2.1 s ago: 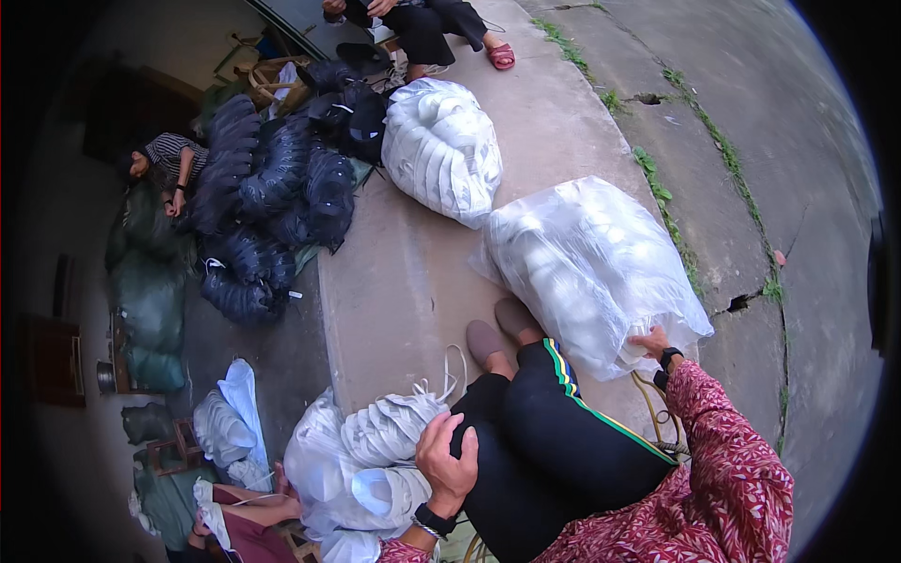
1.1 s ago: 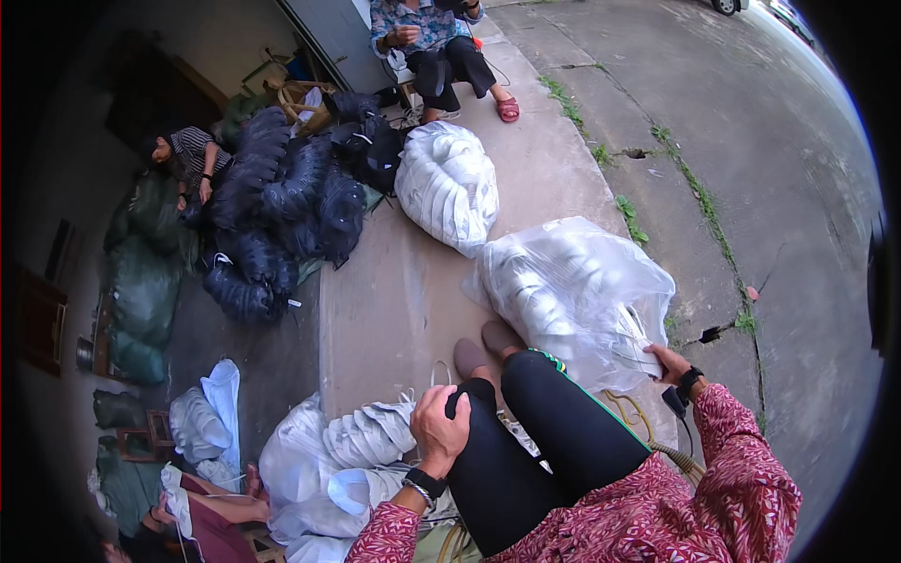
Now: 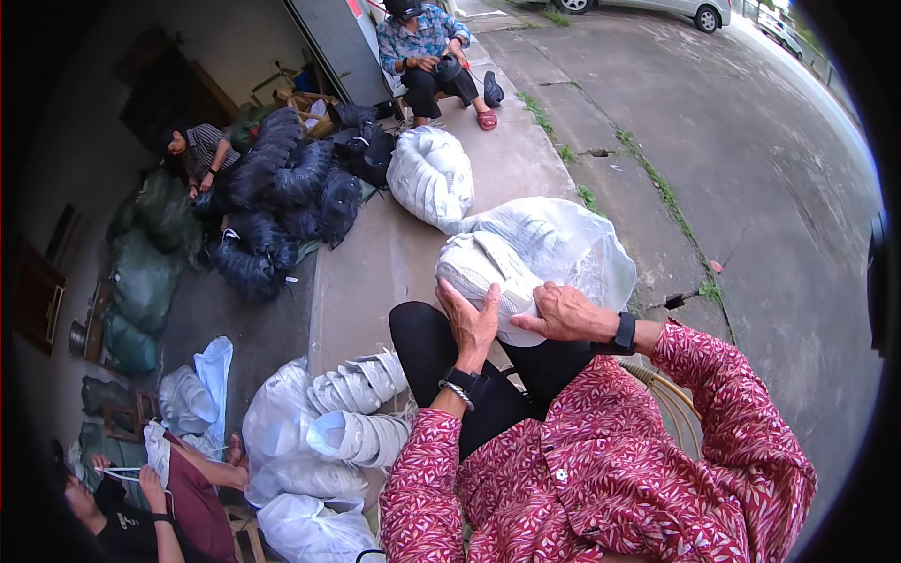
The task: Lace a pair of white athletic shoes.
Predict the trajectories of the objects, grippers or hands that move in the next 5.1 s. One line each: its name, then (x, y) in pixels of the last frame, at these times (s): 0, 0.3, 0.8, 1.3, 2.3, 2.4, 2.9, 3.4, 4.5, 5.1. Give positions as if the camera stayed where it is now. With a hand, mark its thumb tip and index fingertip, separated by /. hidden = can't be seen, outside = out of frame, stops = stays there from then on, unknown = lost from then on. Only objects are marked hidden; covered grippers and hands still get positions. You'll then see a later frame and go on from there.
stack of white shoe uppers: (493, 281) (496, 282) (494, 287) (493, 289) (496, 296) (496, 298) (490, 295) (489, 303) (481, 301) (480, 301)
tangled white shoelaces: hidden hidden hidden hidden hidden hidden hidden hidden (423, 387) (366, 400)
left hand: (495, 287)/(442, 276) (501, 289)/(443, 279) (493, 294)/(438, 283) (473, 310)/(489, 309) (535, 419)/(529, 420) (528, 425)/(522, 427) (376, 388)/(381, 389) (438, 426)/(436, 423) (418, 394)/(415, 380) (349, 404)/(340, 374)
right hand: (517, 322)/(547, 304) (524, 298)/(548, 287) (474, 248)/(479, 233) (480, 257)/(485, 225) (484, 274)/(478, 238) (484, 276)/(477, 239) (491, 263)/(485, 227) (490, 270)/(484, 234) (483, 277)/(481, 241) (475, 274)/(471, 239)

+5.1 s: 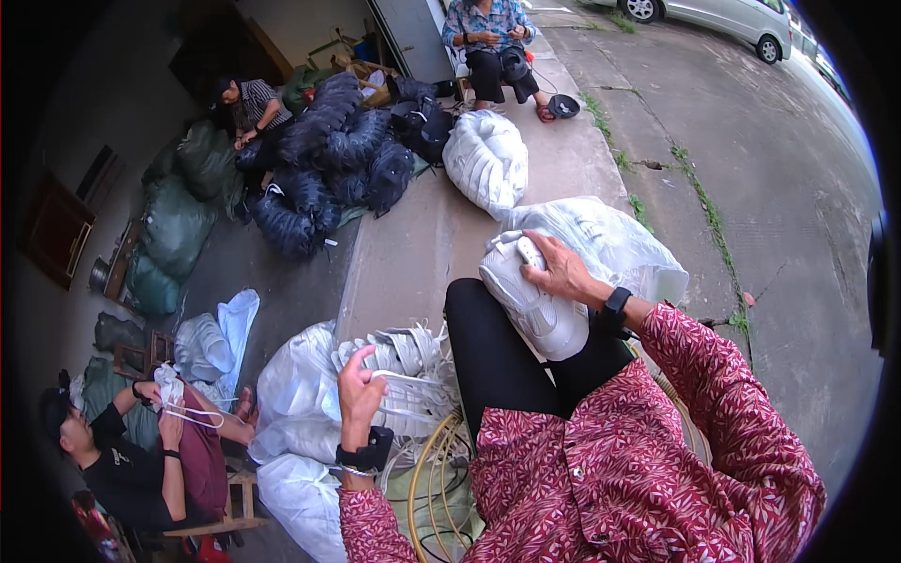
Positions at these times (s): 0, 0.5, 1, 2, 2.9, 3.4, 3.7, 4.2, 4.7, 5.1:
tangled white shoelaces: (398, 377) (418, 402) (427, 392) (386, 421) (655, 325) (636, 345) (624, 335) (653, 351) (598, 333) (605, 330)
left hand: (380, 379)/(375, 348) (417, 413)/(415, 417) (420, 388)/(424, 393) (317, 409)/(332, 420) (552, 376)/(547, 377) (543, 400)/(543, 400) (594, 388)/(589, 321) (614, 391)/(612, 385) (435, 364)/(435, 364) (457, 369)/(460, 366)
right hand: (530, 268)/(529, 232) (532, 272)/(534, 236) (534, 273)/(534, 236) (441, 422)/(452, 423) (783, 243)/(777, 262) (718, 285)/(712, 298) (683, 318)/(673, 331) (734, 289)/(716, 307) (758, 265)/(754, 268) (770, 261)/(765, 261)

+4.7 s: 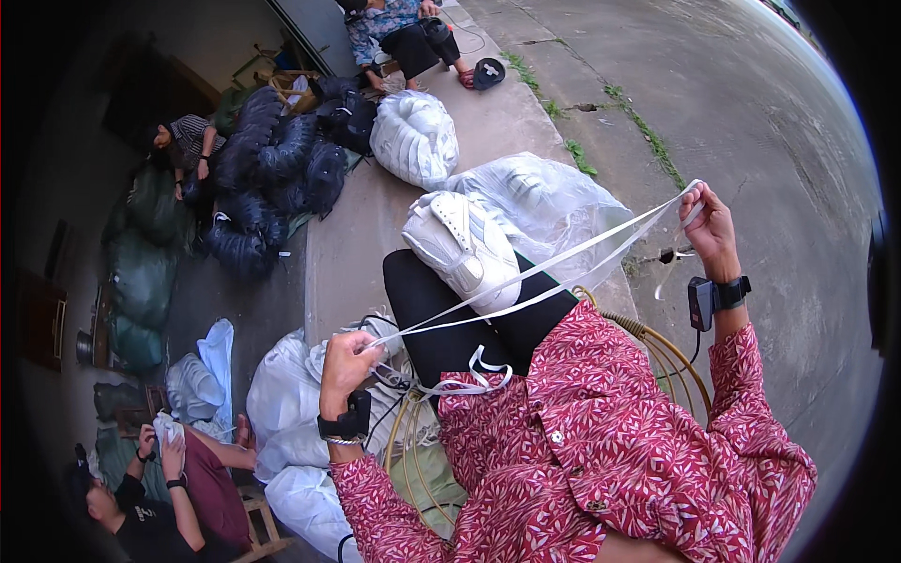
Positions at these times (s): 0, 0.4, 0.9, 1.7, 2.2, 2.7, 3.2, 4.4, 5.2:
tangled white shoelaces: (532, 286) (541, 281) (533, 286) (456, 340) (455, 346) (451, 346) (450, 346) (447, 348) (443, 353)
left hand: (380, 348)/(381, 349) (401, 349)/(404, 346) (403, 343)/(402, 343) (421, 348)/(422, 350) (463, 389)/(459, 391) (426, 342)/(420, 342) (424, 351)/(426, 350) stops
right hand: (706, 183)/(701, 187) (720, 178)/(713, 178) (714, 193)/(708, 193) (439, 342)/(436, 330) (446, 330)/(451, 332) (450, 331)/(454, 332) (450, 332)/(453, 332) (449, 345)/(454, 340) (411, 334)/(427, 341)

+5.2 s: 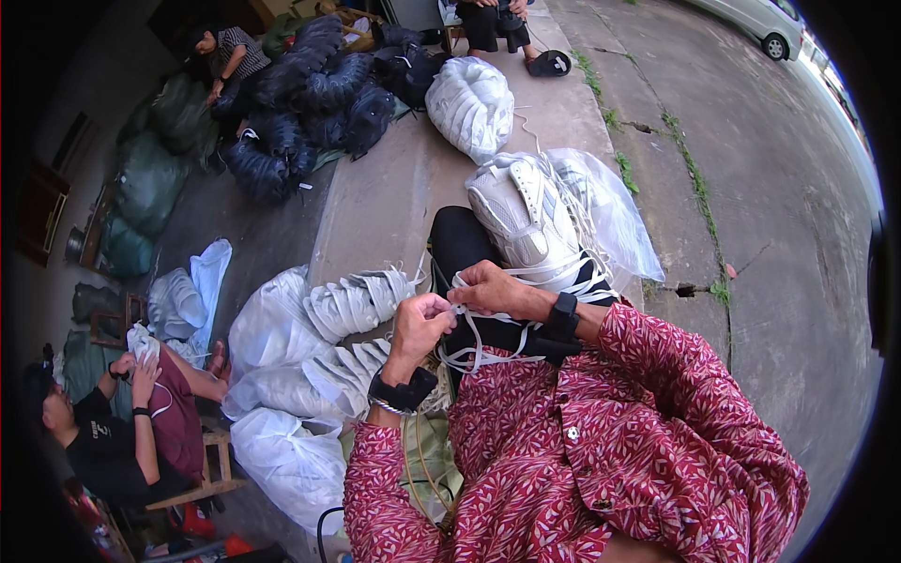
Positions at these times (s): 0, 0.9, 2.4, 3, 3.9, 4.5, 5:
left hand: (450, 314)/(452, 313) (456, 314)/(460, 313) (449, 319)/(447, 303) (261, 342)/(255, 336) (466, 310)/(466, 308) stops
right hand: (448, 294)/(462, 305) (457, 290)/(466, 300) (463, 288)/(472, 296) (473, 286)/(483, 294) (480, 305)/(489, 312) (483, 283)/(487, 281) (473, 302)/(479, 304)

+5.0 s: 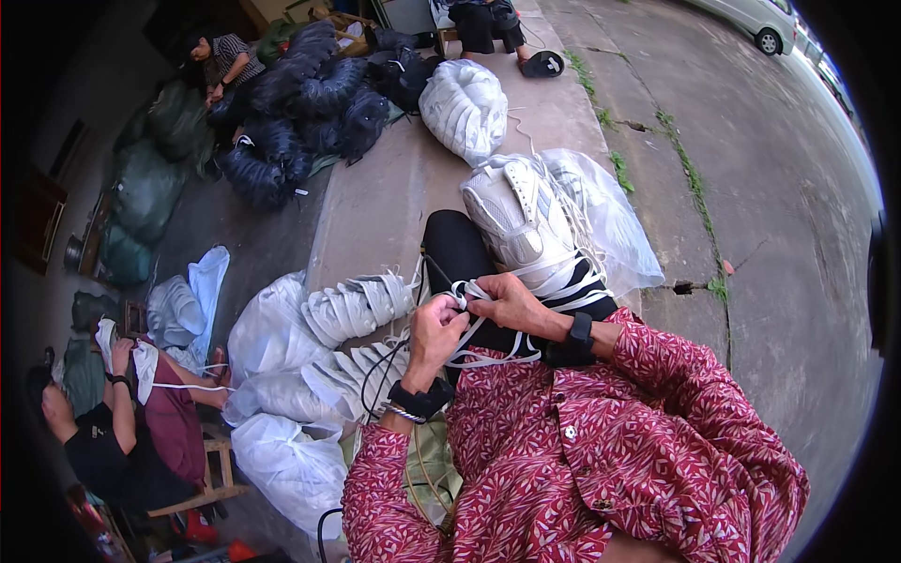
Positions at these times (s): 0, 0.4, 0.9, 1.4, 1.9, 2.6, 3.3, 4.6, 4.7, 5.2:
left hand: (464, 315)/(462, 309) (467, 307)/(465, 310) (456, 303)/(461, 307) (453, 303)/(458, 308) (457, 303)/(461, 307) (463, 310)/(468, 316) (468, 309)/(464, 307) (407, 298)/(401, 295) (433, 297)/(425, 290) (438, 309)/(444, 315)
right hand: (469, 304)/(475, 306) (477, 303)/(480, 304) (473, 303)/(478, 304) (478, 298)/(484, 302) (473, 301)/(480, 301) (490, 330)/(483, 325) (496, 307)/(493, 304) (510, 306)/(505, 307) (513, 308)/(505, 312) (455, 285)/(448, 285)

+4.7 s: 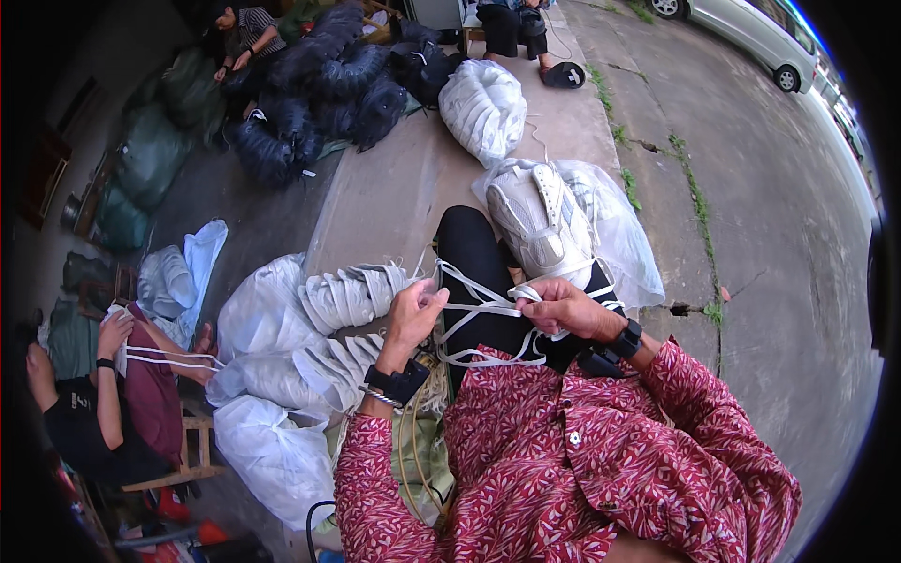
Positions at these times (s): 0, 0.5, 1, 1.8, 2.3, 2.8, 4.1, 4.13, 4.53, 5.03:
tangled white shoelaces: (487, 308) (478, 304) (509, 285) (492, 287) (477, 286) (460, 299) (484, 296) (485, 296) (479, 296) (495, 294)
left hand: (443, 290)/(434, 283) (450, 302)/(454, 310) (434, 296)/(435, 306) (467, 312)/(460, 305) (457, 310)/(450, 283) (342, 272)/(355, 286) (460, 275)/(472, 300) (462, 274)/(473, 297) (440, 280)/(435, 273) (442, 328)/(434, 314)
right hand: (526, 309)/(518, 312) (470, 279)/(462, 279) (567, 213)/(569, 230) (490, 275)/(493, 284) (468, 287)/(482, 302) (463, 283)/(470, 298) (471, 287)/(475, 303) (470, 288)/(474, 304) (470, 290)/(475, 303) (494, 276)/(497, 287)

